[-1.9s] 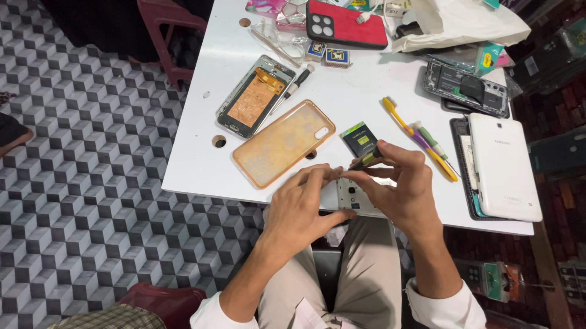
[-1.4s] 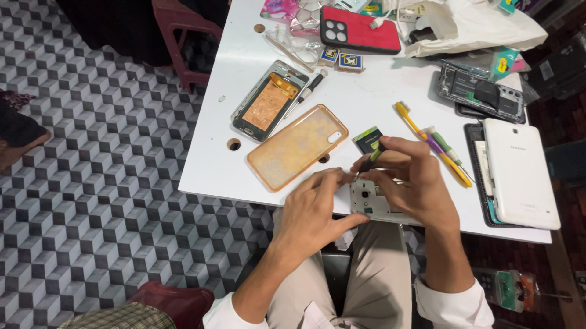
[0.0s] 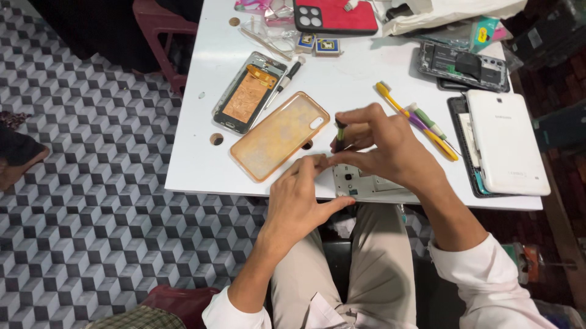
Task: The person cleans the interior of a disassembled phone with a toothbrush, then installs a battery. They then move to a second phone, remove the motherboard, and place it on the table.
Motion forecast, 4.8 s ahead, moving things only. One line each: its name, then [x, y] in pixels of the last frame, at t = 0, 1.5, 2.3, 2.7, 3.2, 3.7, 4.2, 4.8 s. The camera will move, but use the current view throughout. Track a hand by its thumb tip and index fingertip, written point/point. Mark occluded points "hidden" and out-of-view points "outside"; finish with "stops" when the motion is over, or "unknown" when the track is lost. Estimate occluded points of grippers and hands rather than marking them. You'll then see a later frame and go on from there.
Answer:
opened silver phone: [370, 183] [367, 185] [368, 184] [361, 184] [375, 177] [367, 170] [368, 176] [372, 176]
yellow and purple toothbrush: [417, 121] [417, 121] [417, 121] [417, 121] [417, 121] [415, 121] [417, 118] [391, 197]
black and green precision screwdriver: [341, 135] [347, 150] [341, 150] [354, 146] [456, 99] [418, 111] stops
left hand: [350, 200]/[321, 162] [351, 202]/[319, 163] [346, 202]/[317, 165] [345, 202]/[317, 164] [345, 198]/[330, 155] [337, 201]/[328, 152] [340, 205]/[319, 148] [347, 209]/[311, 140]
right hand: [340, 161]/[350, 120] [342, 160]/[353, 134] [340, 158]/[350, 128] [337, 158]/[368, 134] [443, 114]/[462, 77] [413, 132]/[417, 117] [418, 124]/[424, 117] [391, 205]/[387, 184]

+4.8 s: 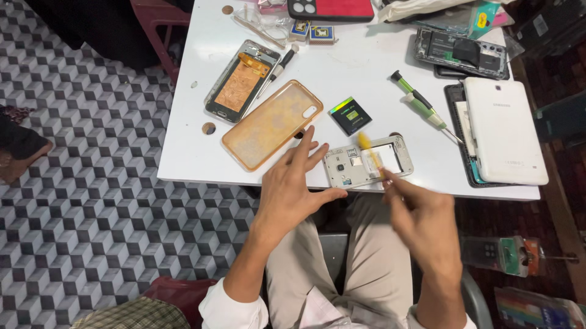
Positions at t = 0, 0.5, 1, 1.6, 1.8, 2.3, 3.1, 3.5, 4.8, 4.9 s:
yellow and purple toothbrush: [387, 183] [380, 183] [357, 214] [401, 202] [391, 209] [394, 206] [387, 180] [404, 210] [382, 227] [405, 220]
right hand: [388, 191]/[384, 170] [386, 200]/[376, 178] [367, 221]/[355, 199] [404, 207]/[397, 197] [398, 214]/[391, 207] [401, 212]/[394, 201] [395, 196]/[388, 176] [406, 211]/[398, 199] [386, 238]/[384, 220] [403, 232]/[403, 214]

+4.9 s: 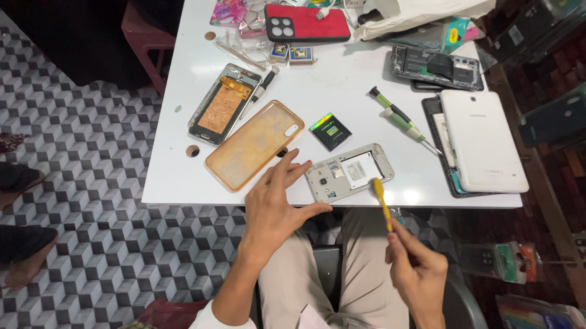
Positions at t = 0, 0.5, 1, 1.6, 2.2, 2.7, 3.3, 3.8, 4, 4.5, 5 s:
yellow and purple toothbrush: [391, 231] [392, 230] [378, 213] [361, 199] [382, 197] [371, 196] [406, 205] [397, 200] [385, 191] [399, 192] [387, 185]
left hand: [331, 207]/[294, 151] [330, 208]/[294, 150] [332, 208]/[296, 153] [331, 207]/[300, 159] [329, 208]/[303, 161] [330, 206]/[302, 172] [328, 206]/[299, 176] stops
right hand: [392, 242]/[390, 224] [398, 242]/[396, 219] [383, 218]/[377, 202] [372, 214]/[364, 180] [387, 210]/[377, 189] [384, 213]/[374, 192] [413, 221]/[406, 203] [406, 215]/[398, 194] [392, 208]/[385, 181] [403, 206]/[398, 184] [370, 176]/[394, 186]

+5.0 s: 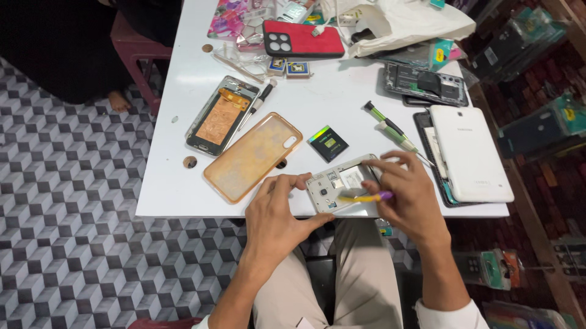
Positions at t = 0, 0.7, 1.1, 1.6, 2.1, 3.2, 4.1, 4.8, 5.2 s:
yellow and purple toothbrush: [385, 196] [349, 198] [350, 198] [350, 199] [348, 200] [379, 150] [390, 215] [403, 210] [389, 206]
right hand: [367, 188]/[391, 197] [350, 185]/[358, 187] [351, 182]/[362, 189] [353, 182]/[361, 185] [354, 182]/[363, 186] [374, 164]/[377, 159] [392, 231]/[395, 214] [399, 236]/[391, 216] [392, 239]/[388, 213]

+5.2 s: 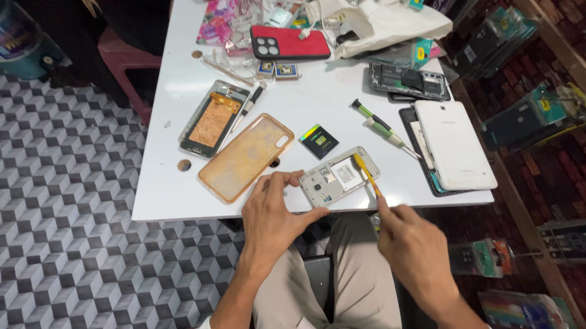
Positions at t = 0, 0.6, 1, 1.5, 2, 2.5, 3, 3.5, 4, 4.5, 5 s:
yellow and purple toothbrush: [380, 196] [355, 197] [380, 189] [388, 187] [385, 188] [387, 190] [383, 189] [424, 171] [391, 155] stops
black phone battery with green stripe: [319, 142] [319, 142] [319, 142] [319, 142] [319, 142] [319, 142] [319, 142] [319, 142] [319, 142] [323, 169] [303, 196]
left hand: [323, 211]/[293, 186] [324, 213]/[291, 187] [324, 211]/[290, 190] [322, 213]/[291, 189] [321, 210]/[291, 191] [323, 212]/[292, 192] [324, 212]/[292, 191] [324, 207]/[302, 177] [322, 208]/[310, 186] [327, 210]/[282, 154] [321, 212]/[288, 184]
right hand: [385, 229]/[379, 203] [368, 220]/[362, 202] [383, 212]/[379, 193] [395, 214]/[389, 189] [395, 211]/[391, 193] [396, 213]/[393, 195] [388, 215]/[388, 194] [429, 193]/[431, 176] [340, 156]/[346, 134] [346, 172]/[331, 160] [399, 169]/[404, 152]

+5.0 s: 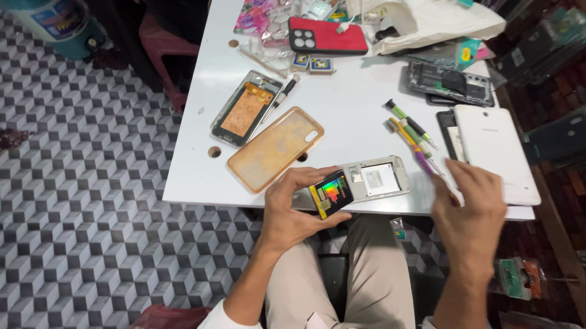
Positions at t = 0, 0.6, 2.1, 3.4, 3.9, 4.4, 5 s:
yellow and purple toothbrush: [422, 159] [415, 165] [365, 239] [341, 226] [364, 228] [428, 224] [434, 187]
black phone battery with green stripe: [331, 194] [331, 190] [334, 193] [308, 201] [306, 199] [317, 194] [404, 193]
pale green and white screwdriver: [419, 142] [403, 153] [409, 160] stops
left hand: [348, 212]/[318, 180] [349, 204]/[317, 179] [348, 214]/[316, 183] [275, 173]/[298, 172] [249, 177]/[295, 174] [315, 193]/[302, 175] [357, 208]/[347, 187]
right hand: [435, 177]/[443, 159] [424, 180]/[431, 166] [373, 246]/[372, 227] [346, 248]/[346, 230] [370, 247]/[367, 231] [425, 235]/[414, 227] [415, 196]/[420, 171]

